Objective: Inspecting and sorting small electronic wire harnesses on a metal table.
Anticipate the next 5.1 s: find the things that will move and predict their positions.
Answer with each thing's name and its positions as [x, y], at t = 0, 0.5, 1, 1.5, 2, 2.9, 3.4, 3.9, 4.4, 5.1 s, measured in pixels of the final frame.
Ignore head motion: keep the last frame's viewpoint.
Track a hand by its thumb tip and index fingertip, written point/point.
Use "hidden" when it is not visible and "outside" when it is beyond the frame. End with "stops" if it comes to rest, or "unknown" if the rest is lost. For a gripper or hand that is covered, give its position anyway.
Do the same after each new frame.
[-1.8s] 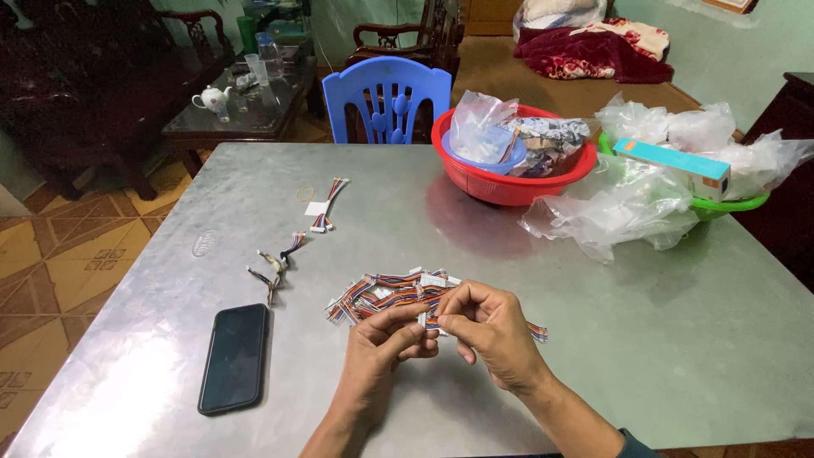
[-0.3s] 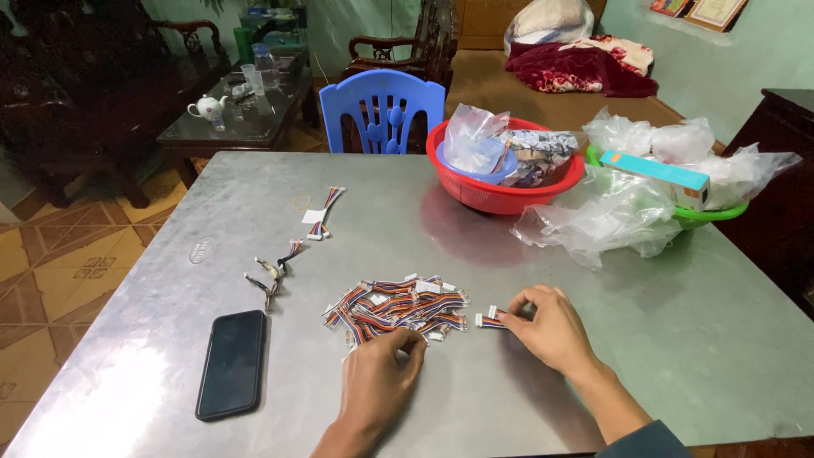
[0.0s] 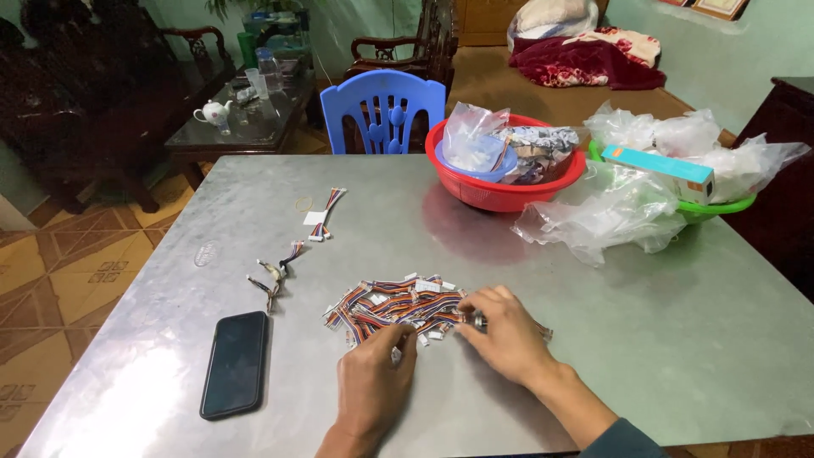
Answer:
multicolored wire harness: [512, 318] [529, 323] stops
multicolored wire harness: [445, 317] [427, 318] [433, 299] [417, 311] [428, 315] [446, 342] [427, 310] [431, 305] [427, 305] [454, 296]
left hand: [408, 342]/[412, 341] [409, 332]/[411, 342] [431, 350]/[431, 329] [429, 336]/[428, 330] [432, 340]/[432, 353] [446, 365]/[443, 374] [429, 336]/[428, 342] [423, 326]/[431, 334] [422, 323]/[430, 332] [441, 354]/[414, 349]
right hand: [458, 326]/[459, 314] [445, 321]/[448, 322] [449, 309]/[448, 309] [427, 328]/[432, 332] [421, 337]/[430, 343] [432, 323]/[448, 326] [422, 330]/[429, 336] [426, 317]/[434, 328] [429, 316]/[435, 318] [444, 302]/[443, 304]

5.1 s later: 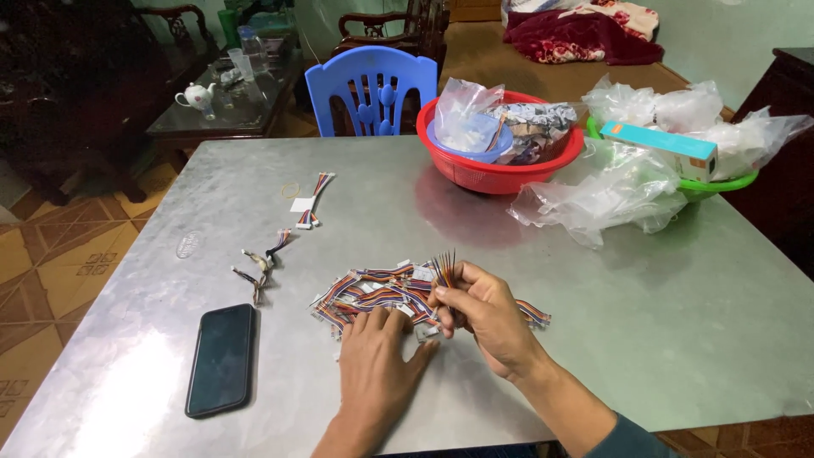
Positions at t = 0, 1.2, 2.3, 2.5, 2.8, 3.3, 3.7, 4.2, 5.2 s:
multicolored wire harness: [446, 282] [437, 292] [442, 305] [444, 303] [445, 304] [444, 305] [443, 305] [440, 306] [433, 311]
left hand: [434, 342]/[407, 337] [402, 308]/[407, 307] [398, 312]/[401, 291] [401, 313]/[402, 286] [405, 313]/[406, 286] [406, 314]/[407, 286] [407, 314]/[409, 289] [408, 315]/[409, 296] [400, 314]/[399, 299]
right hand: [436, 289]/[435, 291] [425, 305]/[427, 312] [425, 315]/[425, 318] [427, 314]/[425, 316] [427, 316]/[425, 317] [424, 315]/[423, 318] [427, 318]/[427, 320] [423, 316]/[422, 323] [435, 287]/[433, 299]

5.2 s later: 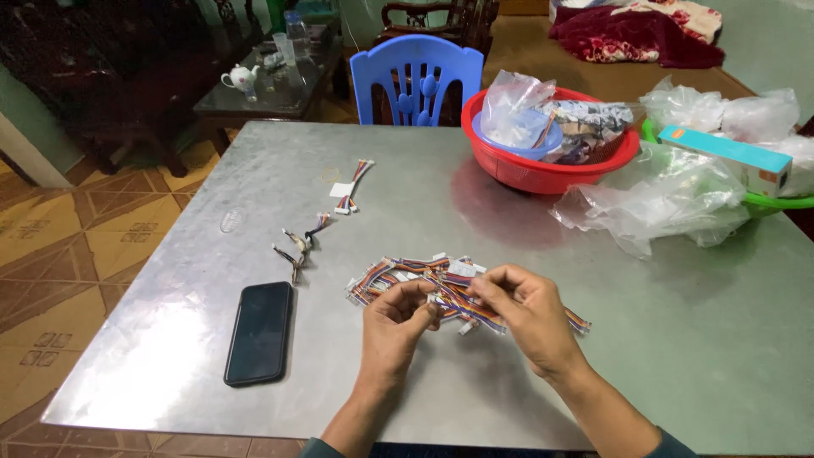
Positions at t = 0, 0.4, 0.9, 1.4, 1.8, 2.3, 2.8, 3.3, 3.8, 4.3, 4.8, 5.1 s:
small white plastic connector: [432, 299] [437, 301] [439, 299] [446, 298] [450, 300] [447, 299] [447, 298] [445, 297] [444, 296] [444, 303] [449, 300] [451, 301]
left hand: [435, 305]/[435, 290] [443, 306]/[440, 292] [443, 306]/[443, 289] [443, 299]/[443, 295] [447, 300]/[447, 299] [451, 310]/[451, 287] [450, 308]/[450, 285] [449, 308]/[449, 285] [446, 307]/[447, 284] [447, 309]/[448, 292] [448, 300]/[450, 305] [449, 300]/[454, 304]
right hand: [475, 281]/[471, 293] [456, 310]/[458, 310] [461, 298]/[463, 308] [460, 297]/[464, 304] [457, 305]/[463, 309] [466, 303]/[473, 311] [468, 305]/[471, 313] [466, 303]/[468, 312] [460, 303]/[463, 312] [457, 307]/[459, 312] [458, 306]/[460, 307] [460, 305]/[463, 306]

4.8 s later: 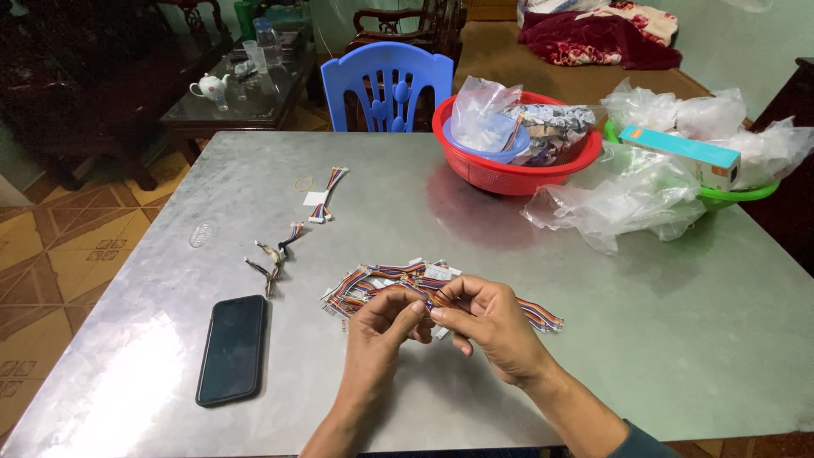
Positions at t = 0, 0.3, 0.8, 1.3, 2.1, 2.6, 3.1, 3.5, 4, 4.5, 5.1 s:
left hand: [422, 305]/[425, 309] [423, 305]/[429, 309] [426, 305]/[429, 308] [426, 314]/[427, 296] [425, 314]/[429, 293] [426, 313]/[430, 289] [426, 311]/[430, 284] [421, 306]/[423, 280] [423, 309]/[426, 286] [423, 313]/[425, 293] [424, 304]/[429, 300]

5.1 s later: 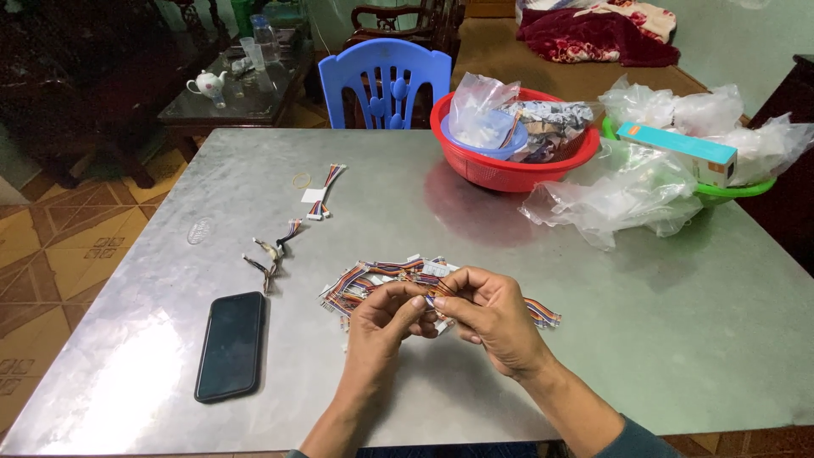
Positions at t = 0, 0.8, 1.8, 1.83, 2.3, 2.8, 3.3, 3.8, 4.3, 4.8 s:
left hand: [422, 300]/[427, 296] [427, 303]/[431, 280] [425, 303]/[429, 280] [425, 303]/[429, 280] [423, 307]/[424, 289] [421, 298]/[426, 297] [427, 308]/[428, 290] stops

